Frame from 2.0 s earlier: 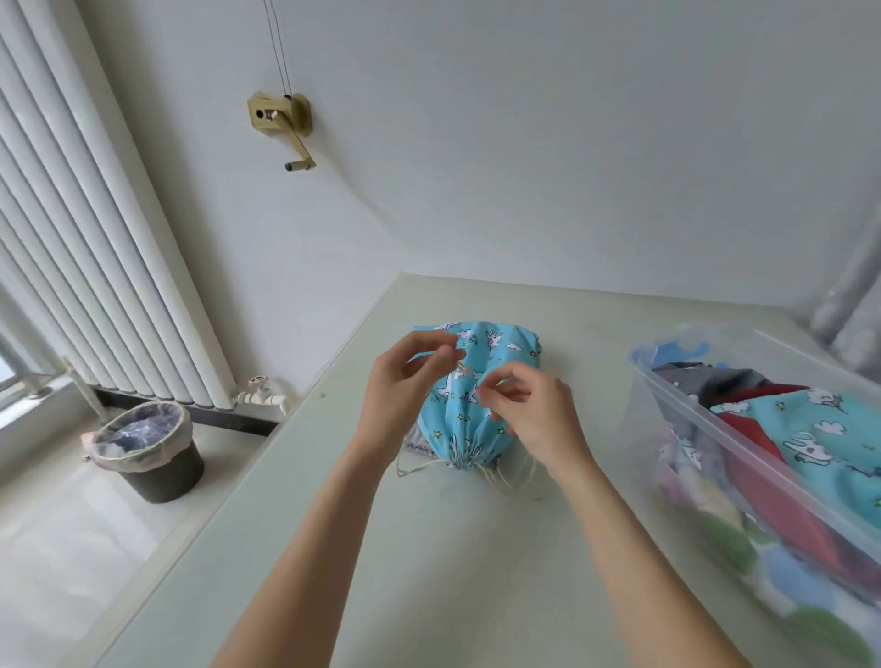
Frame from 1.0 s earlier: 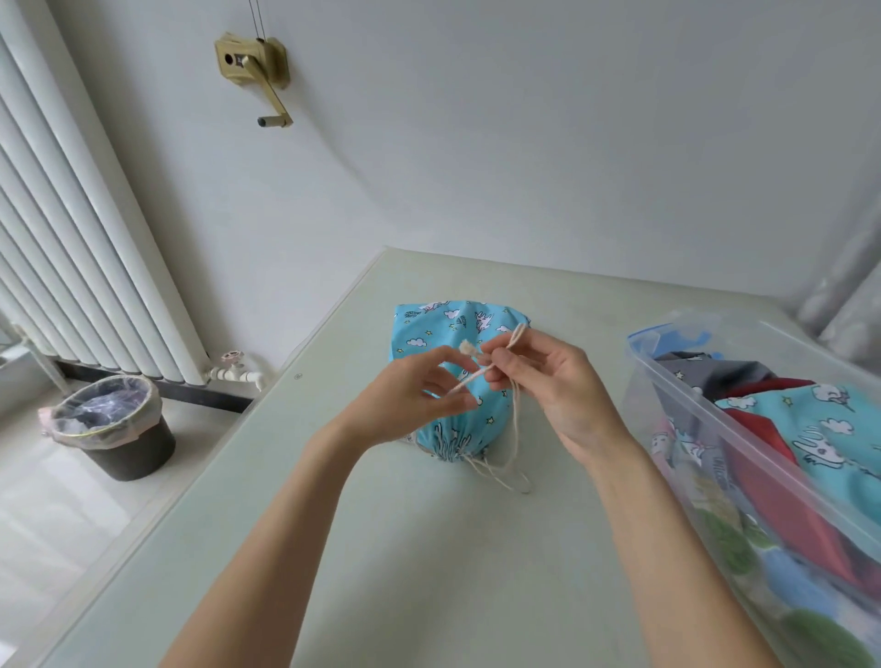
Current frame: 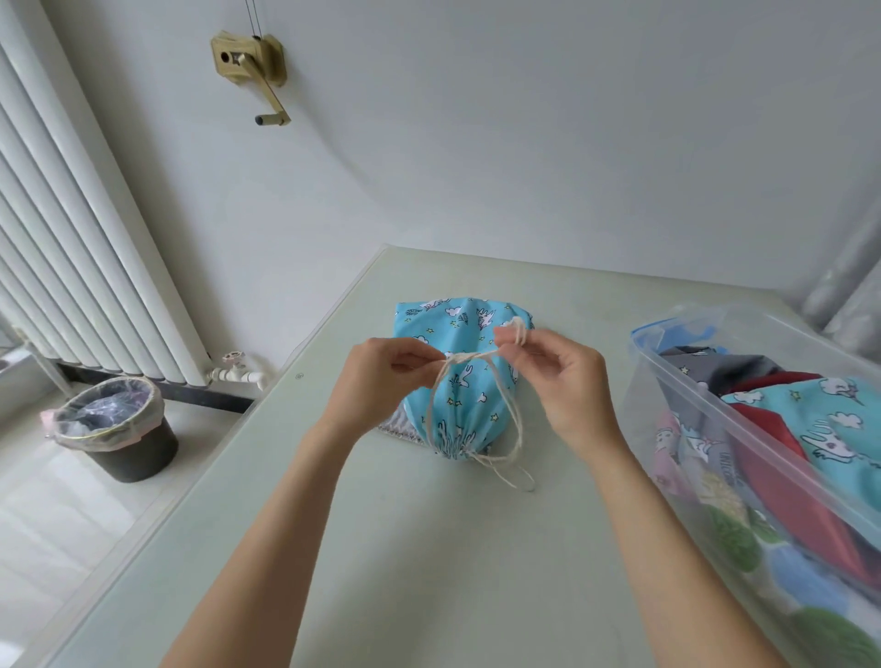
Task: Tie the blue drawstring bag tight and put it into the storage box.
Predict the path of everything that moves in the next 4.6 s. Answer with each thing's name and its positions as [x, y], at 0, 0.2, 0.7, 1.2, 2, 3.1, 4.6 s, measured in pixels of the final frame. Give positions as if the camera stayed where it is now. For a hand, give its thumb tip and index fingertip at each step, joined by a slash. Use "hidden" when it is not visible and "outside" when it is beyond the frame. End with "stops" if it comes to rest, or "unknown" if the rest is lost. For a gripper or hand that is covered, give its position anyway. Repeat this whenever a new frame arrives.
blue cartoon-print drawstring bag: [461, 372] [461, 364] [463, 367] [464, 343] stops
left hand: [444, 366]/[446, 363] [384, 314]/[392, 328] [456, 423]/[444, 400] [409, 356]/[405, 362] [420, 332]/[414, 356] [463, 401]/[479, 383] [485, 380]/[464, 361]
right hand: [502, 344]/[497, 337] [552, 318]/[527, 324] [510, 373]/[532, 360] [511, 364]/[510, 383] [507, 332]/[519, 366] [478, 365]/[476, 379] [486, 358]/[470, 363]

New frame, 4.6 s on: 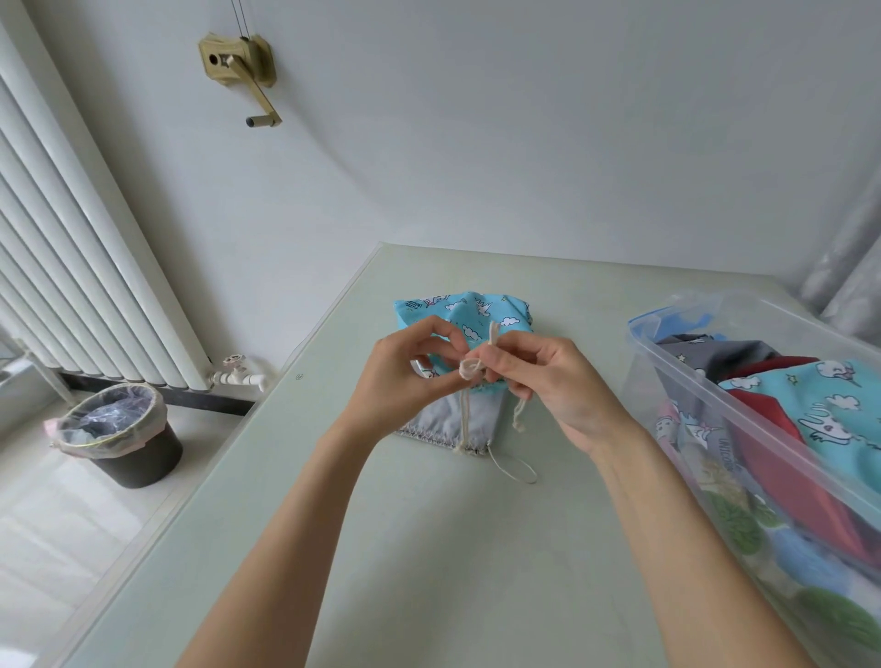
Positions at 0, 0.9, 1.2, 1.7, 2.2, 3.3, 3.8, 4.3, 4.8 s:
blue cartoon-print drawstring bag: [464, 335] [462, 328] [461, 330] [461, 333] [462, 338] [463, 344] [459, 359] [470, 342] [477, 289]
left hand: [483, 374]/[462, 356] [459, 346]/[478, 333] [456, 357]/[465, 363] [428, 338]/[428, 347] [422, 337]/[420, 364] [456, 366]/[447, 382] [408, 327]/[391, 308] [454, 329]/[413, 297] [430, 256]/[431, 245]
right hand: [483, 352]/[467, 358] [485, 344]/[487, 346] [483, 348]/[488, 356] [486, 355]/[499, 357] [497, 367]/[516, 371] [498, 408]/[509, 417] [460, 445]/[442, 391] [477, 322]/[502, 292] [489, 246]/[513, 212]

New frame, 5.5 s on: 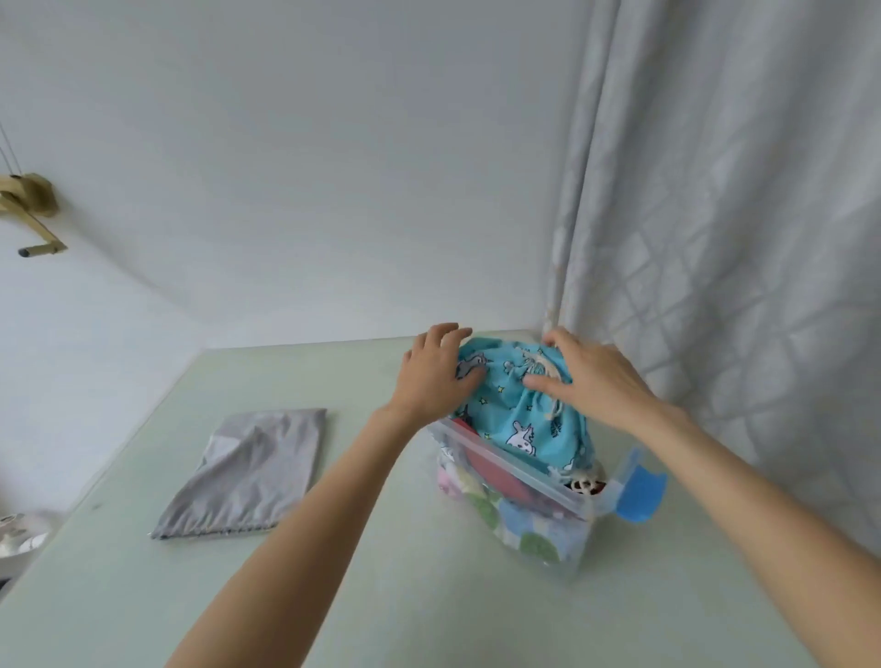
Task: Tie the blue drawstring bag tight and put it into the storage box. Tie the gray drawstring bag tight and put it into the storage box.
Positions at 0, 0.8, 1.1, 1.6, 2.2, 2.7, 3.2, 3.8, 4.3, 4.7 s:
gray drawstring bag: [251, 471] [251, 471] [251, 471] [252, 468] [259, 464] [253, 449] [222, 468] [234, 500] [237, 508] [245, 513]
left hand: [482, 361]/[467, 325] [486, 383]/[485, 375] [300, 448]/[309, 432] [177, 535]/[179, 514] [188, 538]/[194, 527] [164, 512]/[167, 518] [88, 497]/[90, 514] [131, 516]/[150, 538] [210, 547]/[172, 596] [160, 541]/[194, 529]
right hand: [524, 373]/[543, 341] [510, 392]/[499, 365] [351, 458]/[342, 446] [299, 510]/[303, 503] [328, 467]/[328, 460] [335, 444]/[338, 450] [346, 423]/[331, 444] [322, 485]/[340, 496] [327, 533]/[365, 544] [346, 495]/[318, 496]

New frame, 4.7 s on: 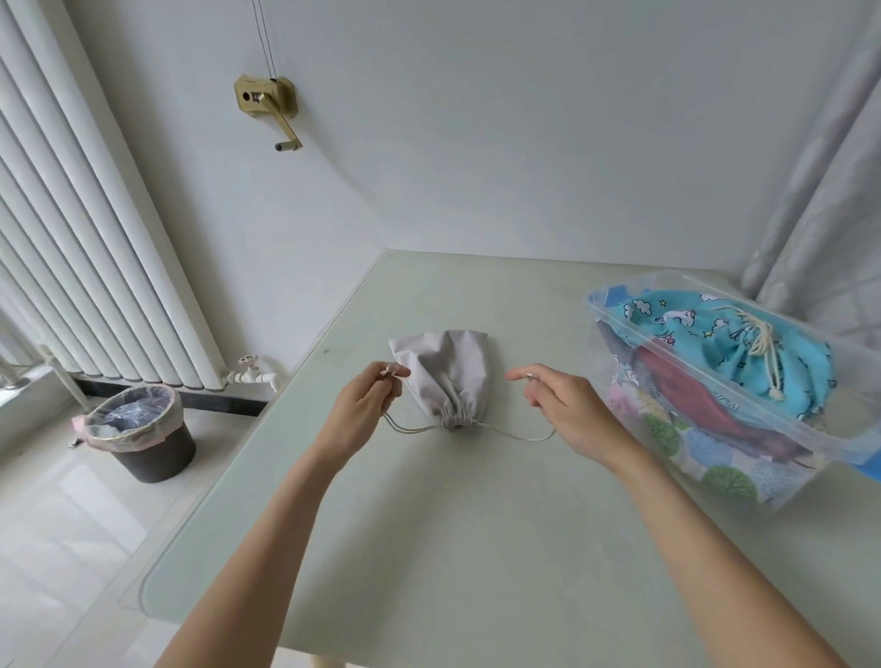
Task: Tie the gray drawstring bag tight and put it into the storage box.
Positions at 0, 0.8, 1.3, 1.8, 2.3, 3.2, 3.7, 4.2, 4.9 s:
gray drawstring bag: [446, 375] [439, 356] [439, 358] [437, 357] [446, 366] [441, 388] [440, 388] [439, 385] [432, 383]
left hand: [383, 380]/[407, 377] [396, 346]/[399, 329] [464, 388]/[473, 376] [447, 392]/[469, 370] [451, 382]/[456, 369] [389, 415]/[396, 423] [423, 443]/[424, 446] [416, 441]/[418, 448] [419, 444]/[431, 428]
right hand: [531, 381]/[505, 376] [396, 384]/[388, 388] [470, 361]/[466, 369] [468, 375]/[454, 369] [479, 375]/[463, 366] [531, 428]/[527, 419] [478, 437]/[482, 449] [471, 411]/[473, 432] [441, 409]/[442, 400]

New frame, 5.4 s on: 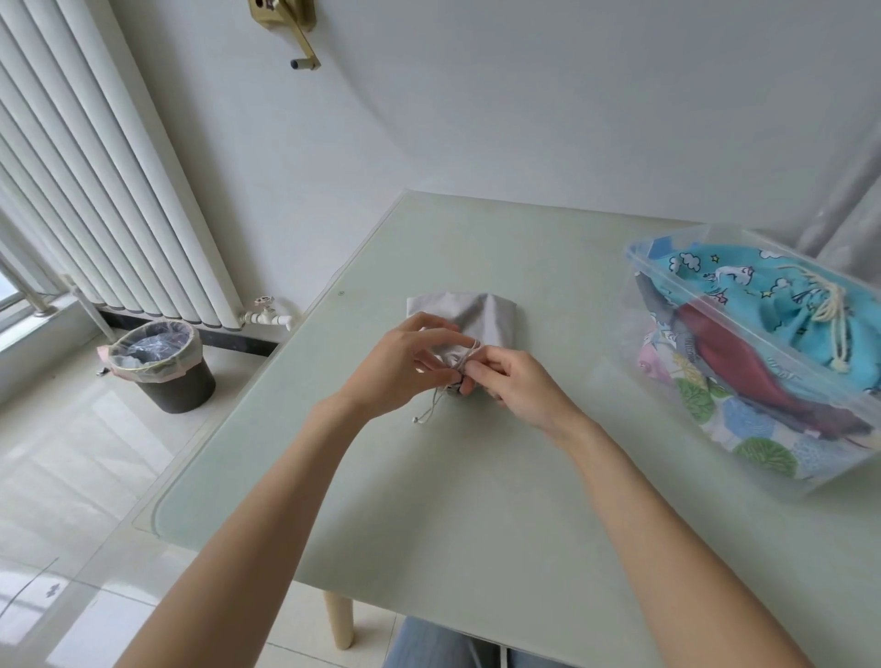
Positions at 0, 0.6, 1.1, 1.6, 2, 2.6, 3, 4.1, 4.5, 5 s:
gray drawstring bag: [468, 326] [464, 327] [465, 325] [464, 323] [463, 325] [464, 328] [466, 333] [470, 329] [479, 340] [480, 339]
left hand: [456, 375]/[475, 342] [453, 359]/[453, 359] [475, 372]/[456, 330] [476, 363]/[469, 354] [478, 358]/[482, 348] [472, 359]/[475, 363] [459, 360]/[458, 367] [461, 354]/[467, 355] [482, 379]/[492, 382] [476, 335]/[455, 301]
right hand: [463, 362]/[458, 373] [467, 351]/[466, 372] [472, 349]/[463, 358] [483, 340]/[483, 357] [485, 343]/[491, 341] [488, 345]/[499, 349] [519, 346]/[535, 355] [548, 390]/[564, 396] [583, 407]/[598, 408] [506, 365]/[524, 351]

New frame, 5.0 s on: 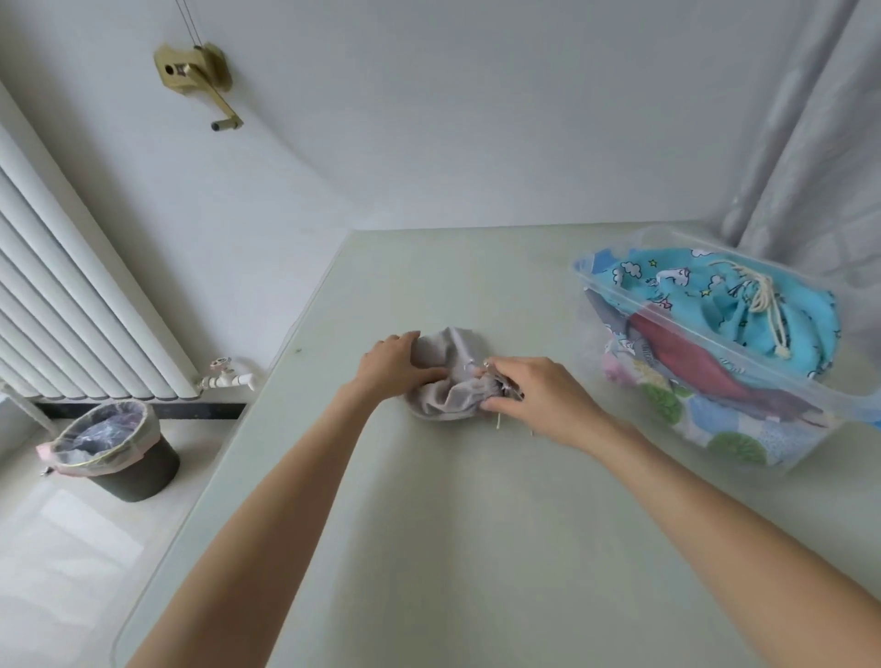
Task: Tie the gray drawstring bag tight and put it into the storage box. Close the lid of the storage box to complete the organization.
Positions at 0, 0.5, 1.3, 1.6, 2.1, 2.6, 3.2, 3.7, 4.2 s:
gray drawstring bag: [449, 373] [484, 380] [731, 295] [703, 309] [727, 303] [599, 253] stops
clear plastic storage box: [716, 348] [716, 348] [716, 348] [716, 348] [716, 348] [723, 359] [593, 303] [588, 279] [619, 280]
clear box lid with blue handle: hidden hidden hidden hidden hidden hidden [743, 288] [721, 285] [661, 166]
left hand: [443, 371]/[417, 339] [470, 357]/[495, 336] [695, 262]/[717, 245] [683, 260]/[708, 240] [701, 318]/[707, 276] [704, 374]/[724, 336] [612, 321]/[629, 295] [605, 299]/[623, 272] [596, 263]/[593, 222]
right hand: [478, 401]/[493, 384] [499, 377]/[496, 304] [801, 280]/[756, 255] [723, 337]/[694, 257] [792, 298]/[755, 347] [867, 348]/[878, 312] [759, 307]/[752, 287] [721, 312]/[723, 303] [720, 225]/[716, 211]

